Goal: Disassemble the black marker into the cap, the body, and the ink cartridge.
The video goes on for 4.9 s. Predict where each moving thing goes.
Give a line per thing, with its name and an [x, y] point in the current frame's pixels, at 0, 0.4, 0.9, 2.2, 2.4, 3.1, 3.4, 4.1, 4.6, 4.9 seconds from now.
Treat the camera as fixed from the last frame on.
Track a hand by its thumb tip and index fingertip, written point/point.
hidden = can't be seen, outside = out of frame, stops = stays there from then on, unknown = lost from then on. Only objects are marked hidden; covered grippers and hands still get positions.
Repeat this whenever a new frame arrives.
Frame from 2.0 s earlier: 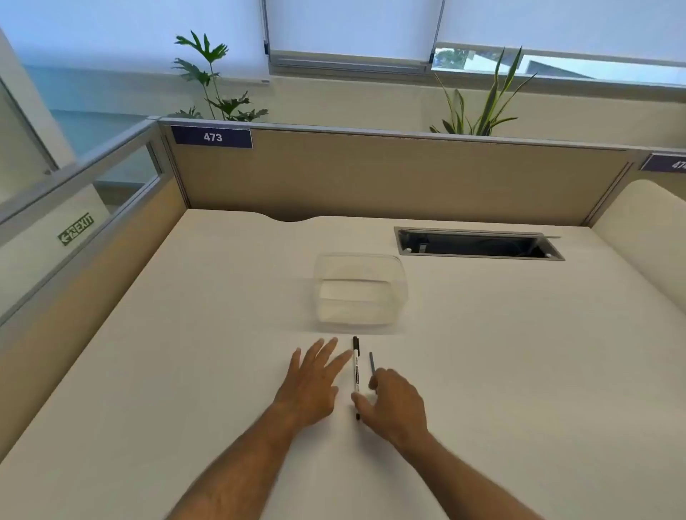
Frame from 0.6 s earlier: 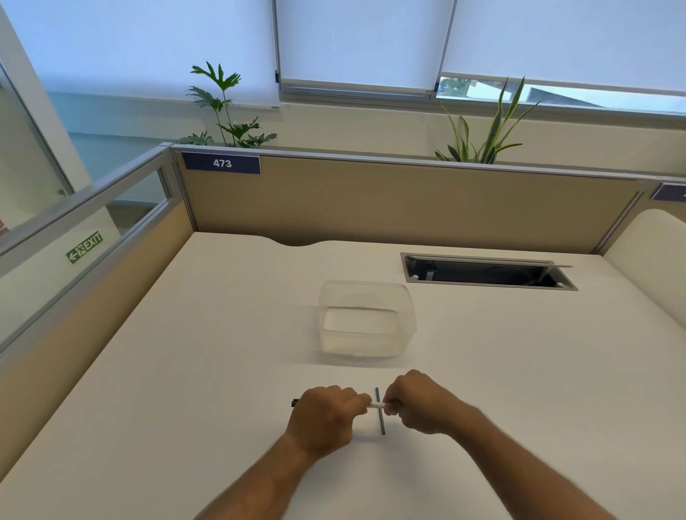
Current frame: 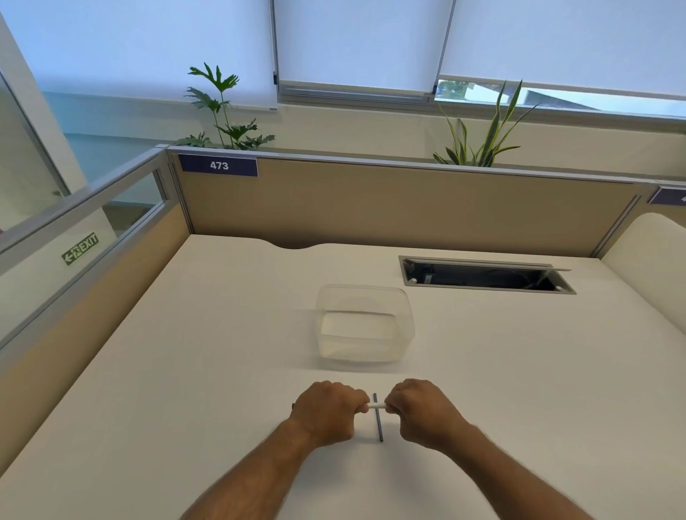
white marker body with black cap: [352, 405] [353, 407] [350, 403] [349, 401] [347, 401] [343, 398] stops
left hand: [356, 403]/[361, 404] [372, 412]/[371, 404] [364, 399]/[364, 401] [367, 397]/[372, 397] [367, 396]/[376, 396] [376, 395]/[376, 396] [373, 394]/[380, 397] [376, 395]/[378, 399] [374, 394]/[371, 402] [371, 394]/[369, 402]
right hand: [403, 409]/[395, 415] [401, 409]/[392, 413] [402, 424]/[401, 423] [395, 399]/[390, 406] [393, 400]/[391, 397] [392, 395]/[389, 401] [394, 395]/[402, 407] [380, 408]/[383, 381] [387, 409]/[386, 380] [388, 396]/[387, 397]

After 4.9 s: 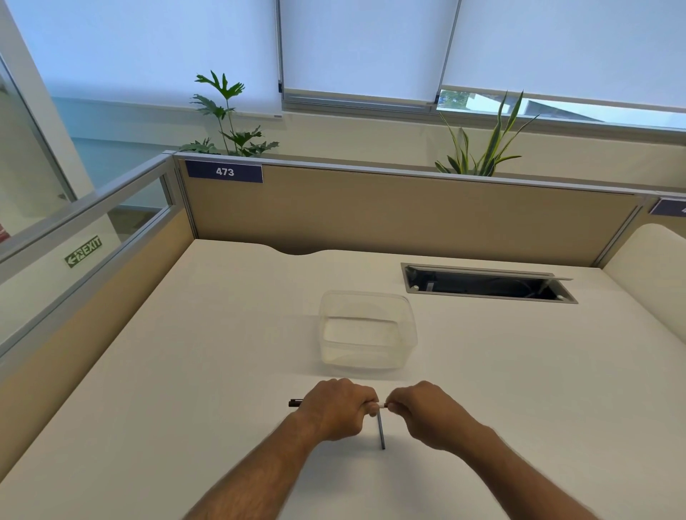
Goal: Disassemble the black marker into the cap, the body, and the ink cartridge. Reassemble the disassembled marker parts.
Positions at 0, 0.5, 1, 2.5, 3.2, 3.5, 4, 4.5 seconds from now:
white marker body with black cap: [341, 404] [333, 401] [334, 397] [356, 385] [383, 389] [382, 382] [370, 383] [368, 386]
short black marker end plug: [391, 405] [397, 399] [403, 388] hidden [408, 419] stops
left hand: [373, 401]/[371, 409] [369, 395]/[367, 402] [367, 380]/[365, 388] [346, 354]/[345, 349] [358, 413]/[354, 412] [358, 414]/[349, 392] [353, 432]/[324, 405] [352, 430]/[323, 402]
right hand: [390, 403]/[389, 404] [399, 401]/[397, 398] [404, 403]/[403, 398] [375, 427]/[377, 414] [400, 373]/[404, 367] [391, 369]/[394, 359] [373, 376]/[374, 363] [370, 379]/[370, 368]

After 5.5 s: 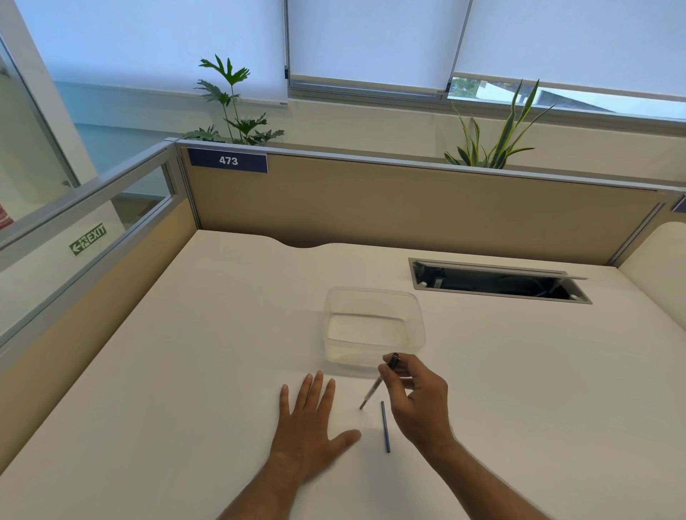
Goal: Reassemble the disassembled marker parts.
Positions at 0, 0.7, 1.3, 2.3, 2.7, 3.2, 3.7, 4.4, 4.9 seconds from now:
white marker body with black cap: [378, 382] [385, 372] [388, 379] [366, 374] [356, 352] [355, 356] stops
thin dark ink cartridge: [362, 405] [362, 395] [374, 380] [381, 346] [381, 329] [382, 353] stops
left hand: [357, 432]/[329, 400] [365, 402]/[361, 401] [378, 378]/[381, 376] [372, 363]/[374, 358] [362, 340]/[353, 326] [360, 338]/[358, 334] [364, 345]/[363, 340] [362, 351]/[362, 346] [360, 351]/[360, 345]
right hand: [384, 369]/[384, 360] [397, 357]/[399, 350] [412, 395]/[415, 394] [392, 359]/[390, 355] [393, 328]/[392, 327] [402, 332]/[404, 324] [408, 428]/[421, 427] [415, 421]/[424, 430] [382, 423]/[397, 429]

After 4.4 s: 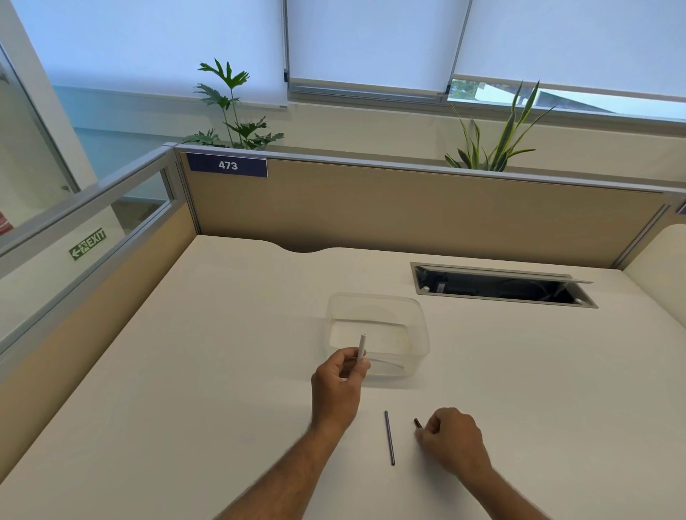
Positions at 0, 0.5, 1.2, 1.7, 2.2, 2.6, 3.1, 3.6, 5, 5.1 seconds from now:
white marker body with black cap: [357, 368] [355, 368] [353, 375] [357, 382] [360, 382] [362, 382] [356, 383] [353, 388] [360, 395] [360, 395]
short black marker end plug: [418, 425] hidden hidden [419, 433] [419, 433] [419, 433] [419, 433] [416, 430] [414, 391] [413, 391]
thin blue-gray ink cartridge: [389, 437] [389, 437] [392, 412] [420, 343] [414, 344] [408, 350] hidden hidden hidden hidden
left hand: [365, 360]/[365, 355] [363, 361]/[363, 355] [364, 367]/[368, 361] [371, 373]/[373, 359] [375, 374]/[376, 361] [377, 375]/[380, 362] [368, 375]/[374, 367] [369, 378]/[374, 374] [383, 394]/[384, 385] [383, 394]/[385, 385]
right hand: [420, 431]/[430, 441] [386, 434]/[402, 441] [396, 418]/[398, 433] [412, 351]/[411, 344] [407, 351]/[406, 345] [398, 359]/[398, 354] [403, 394]/[411, 385] [419, 442]/[431, 444] [402, 398]/[399, 390] [402, 398]/[399, 391]

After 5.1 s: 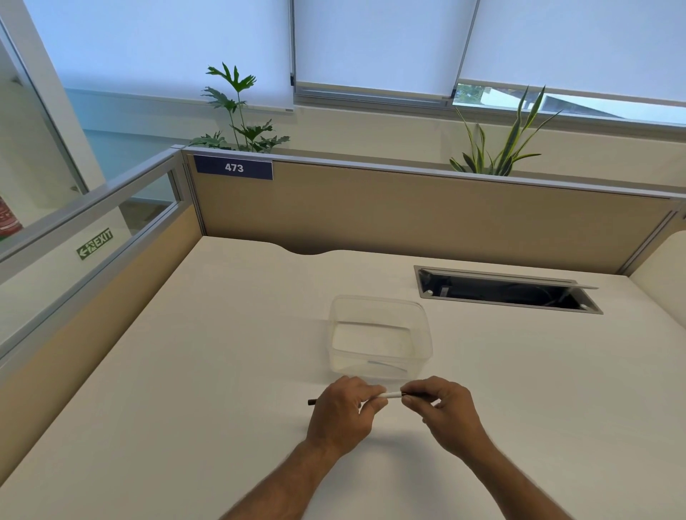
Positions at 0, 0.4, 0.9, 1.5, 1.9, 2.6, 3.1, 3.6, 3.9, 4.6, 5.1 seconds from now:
white marker body with black cap: [362, 398] [361, 403] [362, 402] [362, 415] [364, 418] [359, 406] [361, 406] [367, 418] [368, 407] [369, 404] [367, 416]
left hand: [385, 397]/[387, 387] [385, 402]/[387, 392] [384, 399]/[387, 393] [386, 406]/[388, 417] [392, 410]/[386, 426] [392, 398]/[379, 408] [392, 397]/[381, 409] [394, 409]/[393, 422] [397, 407]/[395, 407] [399, 407]/[397, 406] [386, 409]/[392, 421]
right hand: [404, 401]/[401, 394] [401, 412]/[401, 400] [405, 411]/[403, 397] [407, 411]/[401, 406] [404, 409]/[396, 415] [404, 394]/[395, 402] [404, 396]/[399, 405] [408, 400]/[419, 432] [407, 398]/[416, 438] [407, 394]/[426, 440] [412, 405]/[422, 429]

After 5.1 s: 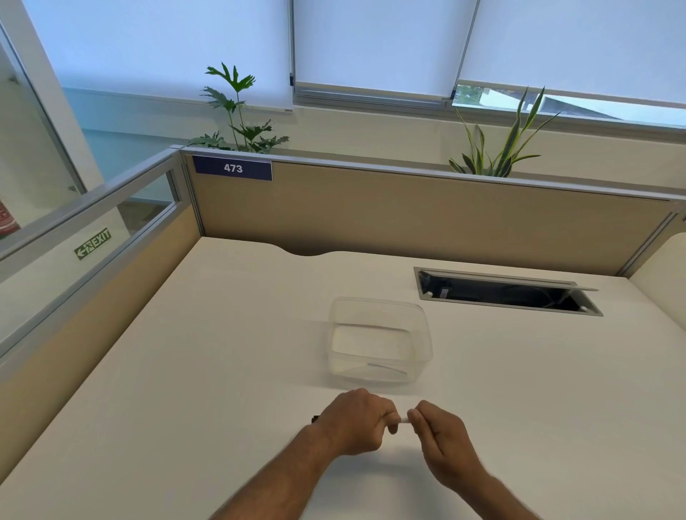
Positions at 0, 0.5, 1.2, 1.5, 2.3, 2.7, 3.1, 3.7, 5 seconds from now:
white marker body with black cap: [367, 419] [368, 406] [366, 418] [366, 405] [365, 417] [365, 402] [361, 417] [364, 408] [398, 401]
left hand: [386, 412]/[392, 424] [400, 412]/[395, 406] [389, 408]/[391, 420] [399, 410]/[393, 404] [390, 408]/[392, 420] [398, 406]/[391, 402] [391, 407]/[383, 426] [395, 406]/[393, 412] [390, 376]/[375, 376]
right hand: [413, 408]/[423, 433] [407, 398]/[421, 441] [411, 400]/[415, 434] [408, 399]/[420, 434] [408, 399]/[413, 431] [405, 390]/[415, 432] [404, 408]/[410, 421] [406, 392]/[412, 432] [398, 402]/[392, 384]

